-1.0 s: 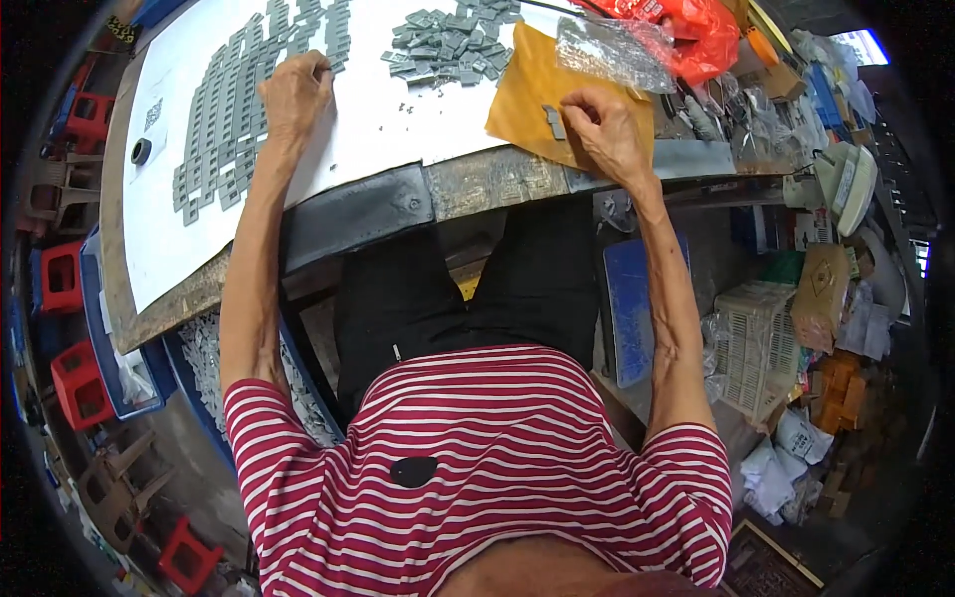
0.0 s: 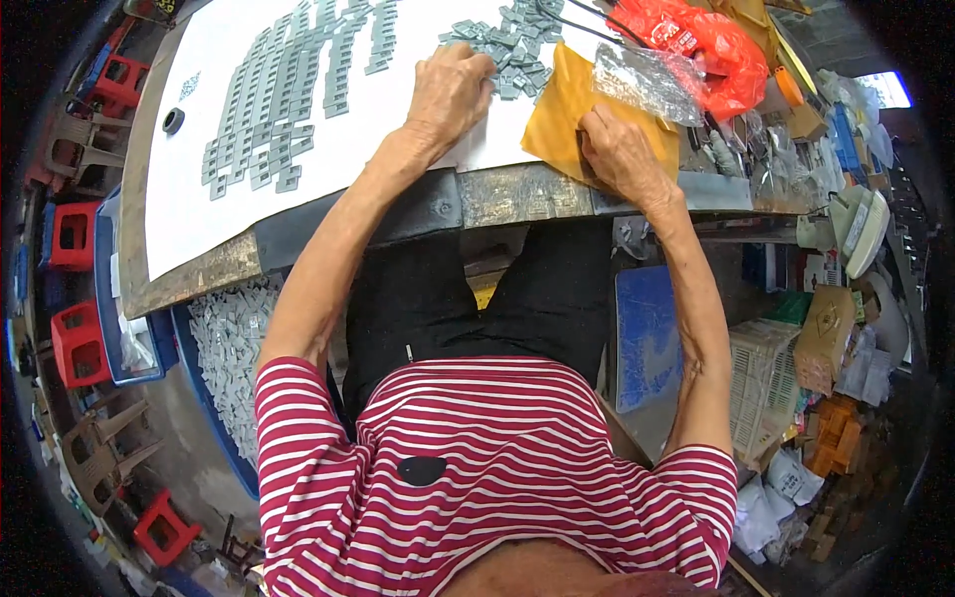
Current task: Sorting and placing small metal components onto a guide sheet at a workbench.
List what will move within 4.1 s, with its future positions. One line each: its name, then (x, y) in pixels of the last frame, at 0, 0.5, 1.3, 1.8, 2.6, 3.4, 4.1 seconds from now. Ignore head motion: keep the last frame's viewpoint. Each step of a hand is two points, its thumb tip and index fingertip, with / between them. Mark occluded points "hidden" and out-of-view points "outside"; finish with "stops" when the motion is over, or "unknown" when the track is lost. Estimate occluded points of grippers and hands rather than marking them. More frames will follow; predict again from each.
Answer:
small gray rectangular metal piece: hidden hidden (525, 118) (535, 167) (531, 195) (544, 209) (530, 220)
left hand: (481, 83)/(487, 72) (496, 81)/(503, 70) (519, 110)/(519, 94) (522, 165)/(524, 156) (529, 201)/(539, 179) (533, 212)/(541, 195) (517, 212)/(525, 230)
right hand: (592, 133)/(591, 128) (599, 125)/(600, 133) (612, 138)/(608, 143) (564, 168)/(560, 169) (551, 198)/(545, 198) (555, 214)/(555, 206) (543, 220)/(546, 213)

